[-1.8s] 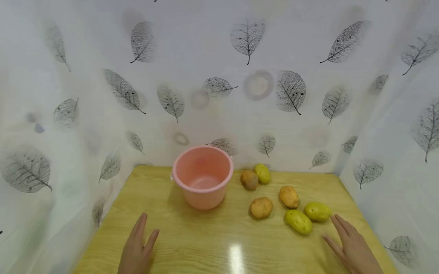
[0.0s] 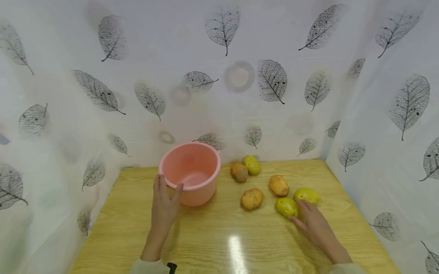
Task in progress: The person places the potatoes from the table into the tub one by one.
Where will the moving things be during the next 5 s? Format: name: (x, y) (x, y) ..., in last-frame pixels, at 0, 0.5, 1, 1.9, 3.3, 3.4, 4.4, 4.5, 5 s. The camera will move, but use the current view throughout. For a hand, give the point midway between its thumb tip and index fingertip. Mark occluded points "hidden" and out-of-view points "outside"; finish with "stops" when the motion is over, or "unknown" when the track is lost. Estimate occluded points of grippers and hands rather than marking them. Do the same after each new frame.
yellow-green potato: (287, 207) (287, 207) (287, 207) (288, 207) (283, 188) (280, 183) (239, 154) (234, 153) (211, 157)
right hand: (293, 208) (292, 210) (292, 209) (290, 209) (286, 189) (282, 184) (240, 155) (236, 155) (212, 157)

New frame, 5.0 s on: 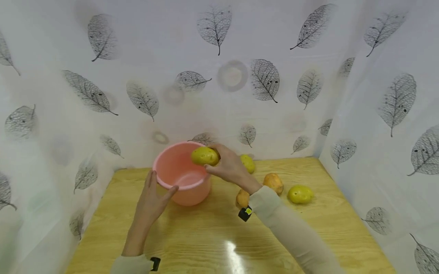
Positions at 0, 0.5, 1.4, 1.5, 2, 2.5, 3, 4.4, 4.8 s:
yellow-green potato: (205, 157) (188, 161) (181, 173) (181, 176) (188, 178) (196, 181) stops
right hand: (206, 157) (189, 163) (184, 175) (184, 175) (184, 172) (201, 158) (231, 152) (251, 181) (250, 190)

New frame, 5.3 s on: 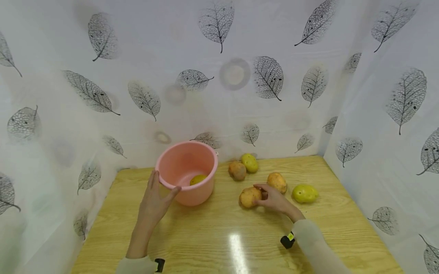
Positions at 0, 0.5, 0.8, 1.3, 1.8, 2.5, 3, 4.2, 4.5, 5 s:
oval brown potato: (250, 197) (249, 198) (248, 198) (247, 196) (244, 195) (244, 195) (247, 190) (249, 152) (249, 152) (240, 153)
right hand: (253, 194) (254, 197) (254, 198) (253, 199) (249, 197) (247, 197) (250, 192) (256, 156) (256, 156) (244, 155)

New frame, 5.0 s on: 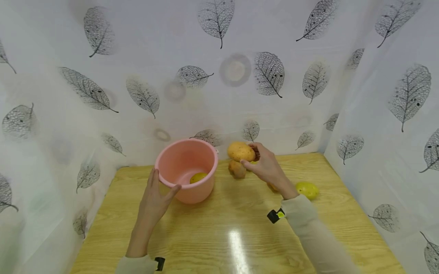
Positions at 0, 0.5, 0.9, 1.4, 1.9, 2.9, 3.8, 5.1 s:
oval brown potato: (241, 152) (218, 152) (198, 154) (182, 161) (176, 166) hidden hidden hidden
right hand: (244, 154) (220, 153) (201, 156) (184, 163) (179, 166) (180, 167) (214, 153) (288, 153)

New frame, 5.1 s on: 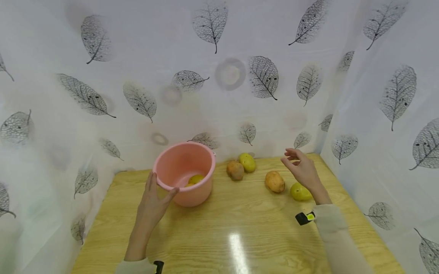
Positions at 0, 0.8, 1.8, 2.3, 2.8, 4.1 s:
right hand: (284, 154) (299, 158) (285, 177) (279, 181) (276, 180) (272, 180)

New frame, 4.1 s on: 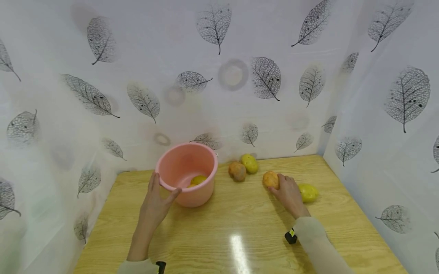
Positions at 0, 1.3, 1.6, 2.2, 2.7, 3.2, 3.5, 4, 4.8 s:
orange-brown potato: (272, 180) (278, 162) (279, 160) (268, 158) (249, 155) (227, 151) (214, 151) (193, 158) (180, 166)
right hand: (274, 181) (282, 163) (281, 161) (270, 158) (251, 155) (228, 151) (214, 152) (193, 158) (180, 167)

